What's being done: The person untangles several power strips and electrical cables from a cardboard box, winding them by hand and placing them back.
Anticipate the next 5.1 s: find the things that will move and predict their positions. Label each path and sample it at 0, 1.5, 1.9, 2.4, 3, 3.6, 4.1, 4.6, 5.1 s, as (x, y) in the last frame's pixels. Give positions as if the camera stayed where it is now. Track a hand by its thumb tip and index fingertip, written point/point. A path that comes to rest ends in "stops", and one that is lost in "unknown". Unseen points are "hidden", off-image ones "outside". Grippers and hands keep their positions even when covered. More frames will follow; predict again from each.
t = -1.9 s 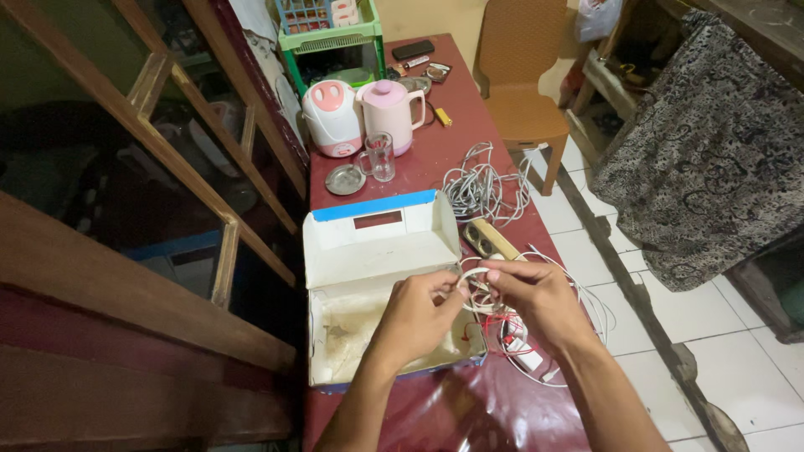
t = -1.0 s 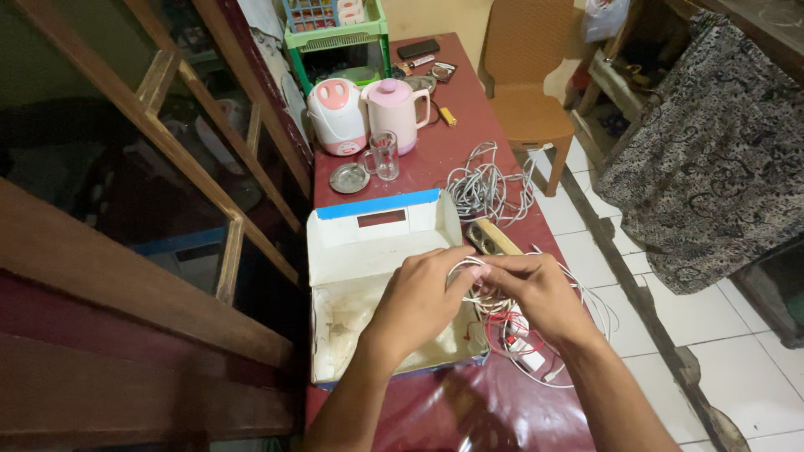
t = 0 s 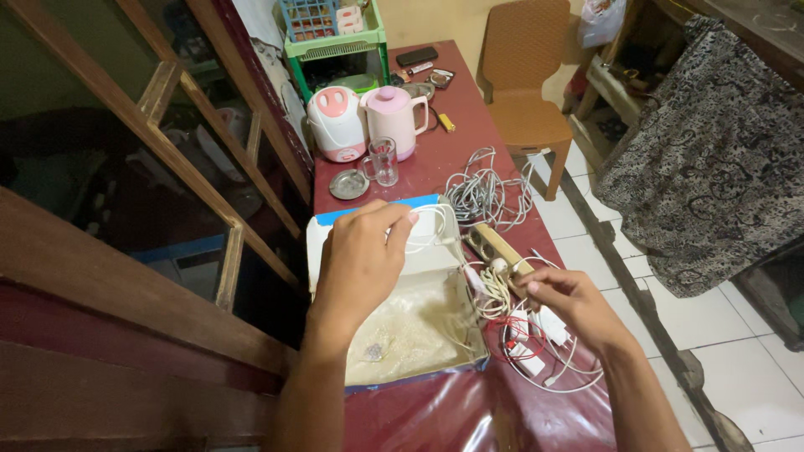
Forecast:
coiled white cable: (425, 226) (471, 280) (472, 298) (481, 274) (480, 272) (469, 288) (480, 263) (454, 258) (463, 277)
left hand: (409, 220)/(407, 222) (459, 282)/(456, 273) (465, 283)/(461, 288) (465, 273)/(462, 272) (462, 258)/(462, 267) (462, 285)/(456, 282) (462, 256)/(468, 264) (439, 262)/(449, 268) (446, 280)/(458, 280)
right hand: (530, 289)/(518, 289) (486, 265)/(469, 277) (474, 283)/(463, 290) (505, 259)/(485, 269) (496, 262)/(474, 263) (475, 283)/(469, 300) (546, 252)/(483, 260) (477, 295)/(440, 299) (491, 292)/(466, 272)

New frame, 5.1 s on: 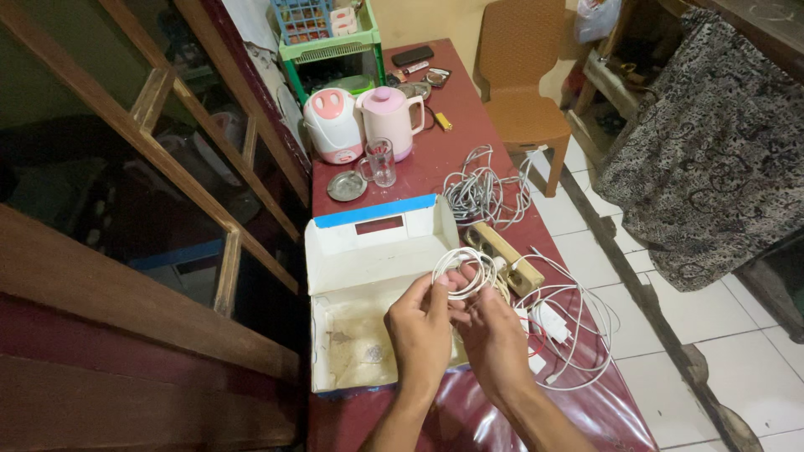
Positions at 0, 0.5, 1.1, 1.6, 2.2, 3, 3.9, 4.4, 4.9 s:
coiled white cable: (461, 274) (456, 293) (466, 287) (468, 287) (465, 276) (458, 298) (457, 310) (452, 309) (450, 309)
left hand: (444, 277)/(456, 277) (466, 297)/(448, 243) (447, 274)/(450, 268) (450, 297)/(456, 285) (452, 277)/(461, 279) (439, 284)/(443, 287) (459, 299)/(462, 272) (438, 291)/(443, 289) (444, 295)/(447, 284)
right hand: (490, 289)/(465, 269) (476, 294)/(464, 306) (493, 282)/(472, 295) (473, 285)/(470, 293) (488, 273)/(467, 274) (459, 296)/(460, 288) (465, 301)/(454, 301) (482, 309)/(473, 305) (485, 298)/(468, 289)

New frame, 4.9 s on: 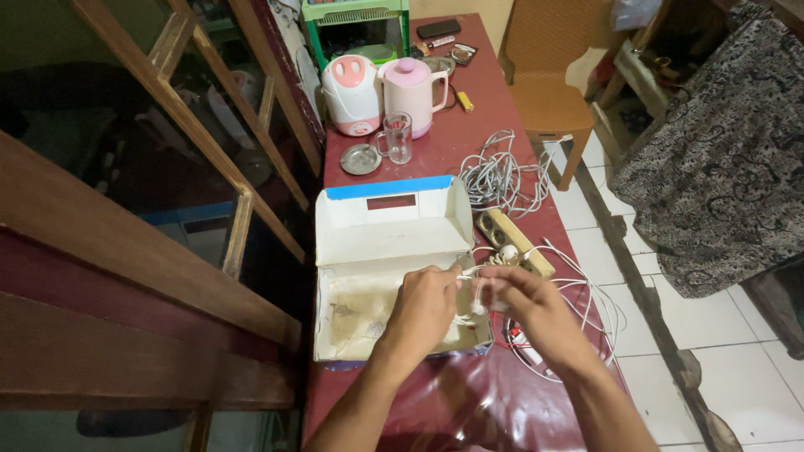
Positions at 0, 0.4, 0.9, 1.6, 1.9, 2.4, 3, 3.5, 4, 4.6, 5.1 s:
coiled white cable: (465, 294) (457, 289) (442, 287) (368, 316) (359, 319) (360, 331) stops
red cable: (511, 334) (511, 334) (511, 334) (511, 334) (511, 334) (511, 334) (511, 334) (533, 251) hidden hidden hidden
left hand: (456, 279)/(459, 268) (454, 279)/(453, 265) (435, 274)/(433, 263) (366, 313)/(366, 308) (347, 320)/(346, 318) (350, 328)/(351, 332) (444, 293)/(455, 281) (487, 280)/(491, 274) (499, 243)/(529, 245) (486, 233)/(495, 211) (538, 217)/(552, 211)
right hand: (498, 286)/(480, 275) (477, 290)/(470, 275) (467, 305)/(458, 291) (385, 318)/(389, 329) (373, 325)/(374, 328) (363, 340)/(374, 335) (530, 303)/(511, 274) (540, 287)/(536, 284) (580, 237)/(568, 239) (586, 257)/(579, 263) (582, 220)/(574, 195)

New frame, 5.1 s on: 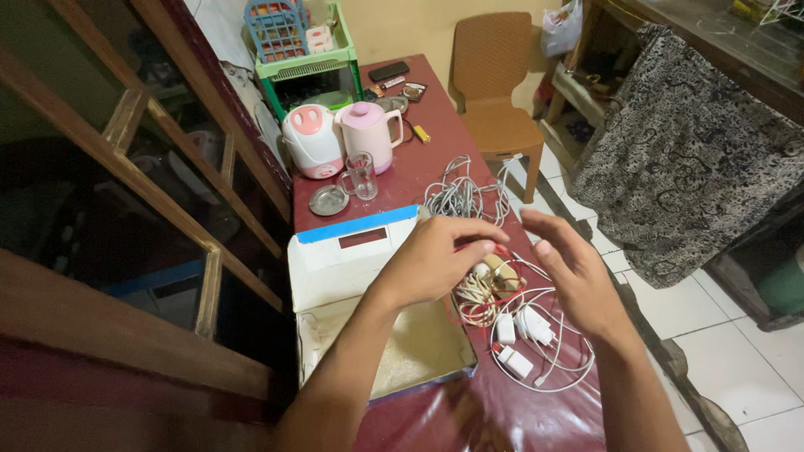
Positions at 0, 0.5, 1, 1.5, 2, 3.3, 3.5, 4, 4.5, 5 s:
red cable: (499, 267) (513, 224) (502, 230) (529, 248) (503, 271) (436, 237) (445, 237) (469, 195) (480, 159) (470, 162)
left hand: (489, 248)/(502, 240) (488, 183)/(501, 174) (456, 192)/(463, 178) (494, 232)/(498, 232) (463, 211)/(469, 230) (356, 116)/(381, 122) (425, 139)/(446, 157) (430, 93)/(451, 123) (425, 69)/(446, 100) (383, 44)/(423, 71)
right hand: (532, 244)/(522, 220) (508, 296)/(497, 267) (556, 242)/(546, 245) (544, 238)/(532, 242) (528, 253)/(527, 246) (545, 294)/(535, 293) (523, 293)/(519, 313) (501, 249)/(504, 243) (526, 242)/(515, 239) (541, 255)/(532, 272)

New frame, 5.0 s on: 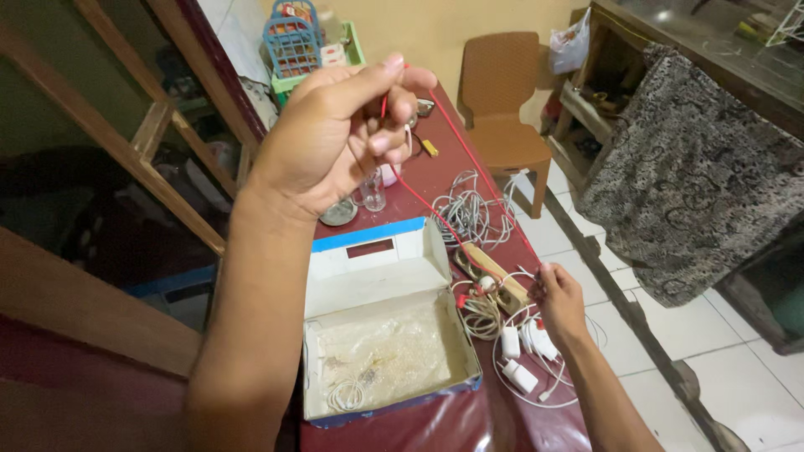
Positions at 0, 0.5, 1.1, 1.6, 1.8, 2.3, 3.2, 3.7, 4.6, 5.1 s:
red cable: (474, 169) (461, 202) (477, 186) (544, 292) (543, 289) (556, 293) (523, 307) (506, 299) (504, 304) (501, 290)
left hand: (391, 58)/(428, 83) (397, 109)/(417, 108) (430, 108)/(429, 107) (478, 219)/(483, 222) (484, 244)/(474, 251) (548, 324)/(556, 328) (505, 298)/(514, 294) (488, 289)/(496, 292) (499, 292)/(501, 293) (482, 308)/(483, 306)
right hand: (545, 263)/(537, 279) (520, 275)/(513, 282) (539, 304)/(529, 304) (570, 294)/(559, 300) (573, 295)/(566, 301) (575, 275)/(572, 267) (510, 306)/(499, 307) (531, 295)/(520, 302) (512, 304)/(511, 293) (521, 299)/(517, 293)

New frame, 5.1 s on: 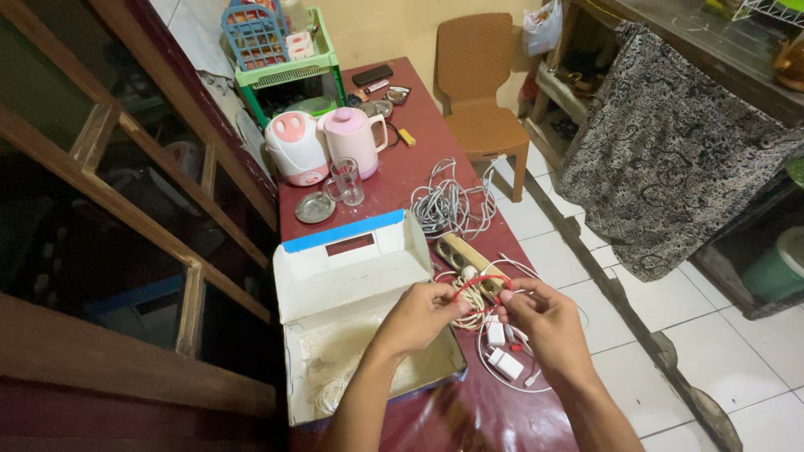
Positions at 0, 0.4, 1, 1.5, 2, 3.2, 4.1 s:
red cable: (485, 289) (487, 281) (488, 285) (478, 293) (476, 321) (485, 308) (502, 278)
left hand: (467, 308)/(468, 305) (464, 299)/(478, 300) (466, 296)/(484, 291) (465, 290)/(474, 292) (475, 304)/(475, 297) (481, 291)/(481, 295) (495, 278)/(500, 268)
right hand: (506, 297)/(502, 290) (508, 295)/(506, 292) (498, 304)/(490, 300) (472, 319)/(465, 320) (475, 320)/(472, 287) (492, 304)/(493, 278) (513, 298)/(502, 313)

